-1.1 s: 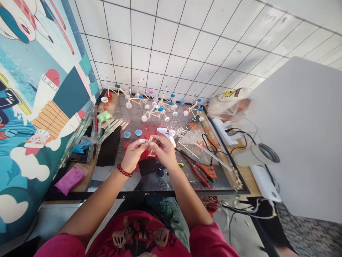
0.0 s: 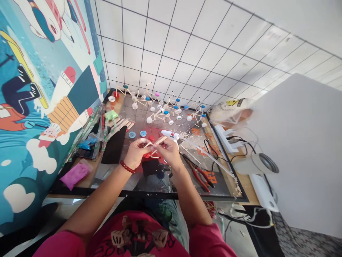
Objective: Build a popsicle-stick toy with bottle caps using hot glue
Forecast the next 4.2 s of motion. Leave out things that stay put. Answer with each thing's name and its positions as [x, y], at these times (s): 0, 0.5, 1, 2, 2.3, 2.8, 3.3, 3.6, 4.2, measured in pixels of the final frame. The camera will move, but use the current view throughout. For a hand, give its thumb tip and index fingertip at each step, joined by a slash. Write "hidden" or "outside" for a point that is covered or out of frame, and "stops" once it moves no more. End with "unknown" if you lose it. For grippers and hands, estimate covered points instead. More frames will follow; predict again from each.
left hand: [155, 148]/[150, 145] [149, 140]/[148, 139] [148, 139]/[147, 139] [147, 137]/[151, 139] [153, 141]/[153, 141] [154, 142]/[154, 142] [152, 141]/[152, 139] [155, 143]/[155, 140] [151, 139]/[151, 138]

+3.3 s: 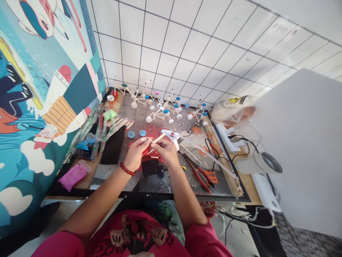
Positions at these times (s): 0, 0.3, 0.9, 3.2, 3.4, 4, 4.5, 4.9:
popsicle-stick fork with red bottle-cap wheel: [151, 146] [153, 149] [150, 145] [150, 143] [150, 142] [145, 142] [149, 142] [149, 142]
right hand: [151, 145]/[151, 144] [152, 144]/[154, 147] [149, 146]/[150, 142] [155, 144]/[155, 146] [152, 145]/[152, 146] [156, 149]/[151, 144] [157, 150]/[149, 145] [152, 147]/[151, 143]

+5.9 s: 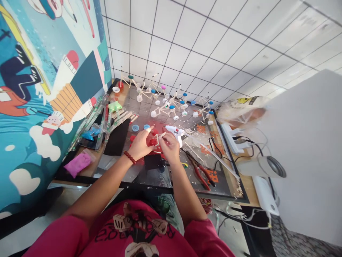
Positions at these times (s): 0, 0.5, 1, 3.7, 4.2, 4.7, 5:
popsicle-stick fork with red bottle-cap wheel: [156, 139] [152, 139] [154, 140] [156, 122] [140, 115] [157, 135] [153, 143]
left hand: [156, 147]/[156, 129] [153, 145]/[154, 129] [156, 145]/[156, 130] [143, 123]/[150, 120] [126, 112]/[135, 114] [154, 142]/[153, 127] [147, 151]/[145, 131]
right hand: [160, 137]/[157, 138] [163, 136]/[159, 134] [159, 138]/[157, 139] [157, 163]/[163, 141] unknown

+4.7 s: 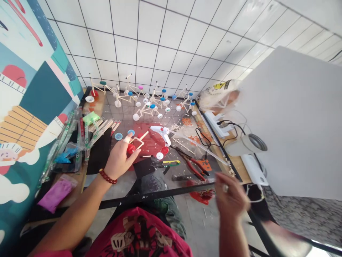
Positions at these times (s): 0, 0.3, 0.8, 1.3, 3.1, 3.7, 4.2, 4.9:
popsicle-stick fork with red bottle-cap wheel: [135, 144] [131, 155] [131, 158] [129, 161] stops
left hand: [139, 149]/[134, 134] [133, 160]/[126, 140] [138, 165]/[125, 144] [123, 172]/[117, 153] [112, 209]/[127, 211] [147, 180]/[148, 175] outside/[93, 256] outside/[99, 229]

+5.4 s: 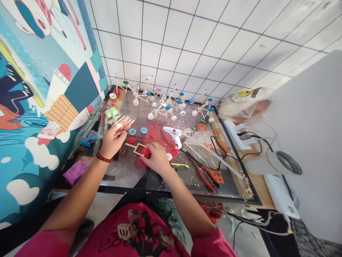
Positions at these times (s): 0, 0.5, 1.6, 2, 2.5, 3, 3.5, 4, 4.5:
popsicle-stick fork with red bottle-cap wheel: [141, 150] [146, 144] [140, 146] [124, 143] [133, 153] [131, 154] [133, 161] stops
left hand: [129, 133]/[129, 125] [135, 141]/[132, 129] [137, 138]/[140, 137] [126, 132]/[130, 132] [139, 144]/[140, 142] [139, 143]/[140, 147] [144, 149]/[141, 157] [146, 153]/[146, 160] [146, 154]/[144, 161]
right hand: [142, 157]/[145, 146] [148, 152]/[151, 141] [137, 158]/[146, 145] [164, 151]/[161, 151] [167, 151]/[169, 154] [170, 139]/[174, 136] [160, 154]/[158, 154] [146, 149]/[146, 152] [164, 151]/[164, 153]

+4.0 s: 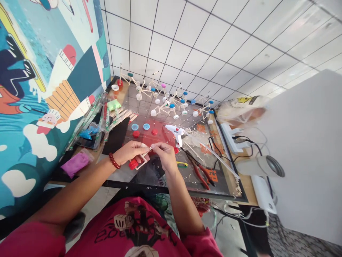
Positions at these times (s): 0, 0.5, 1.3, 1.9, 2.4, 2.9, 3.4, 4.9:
popsicle-stick fork with red bottle-cap wheel: [139, 160] [139, 159] [141, 162] [138, 162] [141, 172] [148, 180] [147, 182] [147, 184]
red-handled pliers: [198, 170] [198, 170] [200, 169] [203, 170] [188, 182] [178, 180] [177, 180] [178, 183]
left hand: [151, 149]/[149, 156] [151, 150]/[148, 157] [153, 151]/[151, 155] [152, 149]/[149, 153] [157, 162]/[154, 166] [165, 169]/[159, 176] [166, 171]/[160, 178] [169, 174]/[161, 178]
right hand: [151, 145]/[150, 149] [168, 148]/[167, 151] [199, 178]/[205, 177] [203, 175]/[202, 175] [195, 207]/[188, 183] [181, 201]/[173, 182] [179, 199]/[172, 181] [186, 206]/[175, 189]

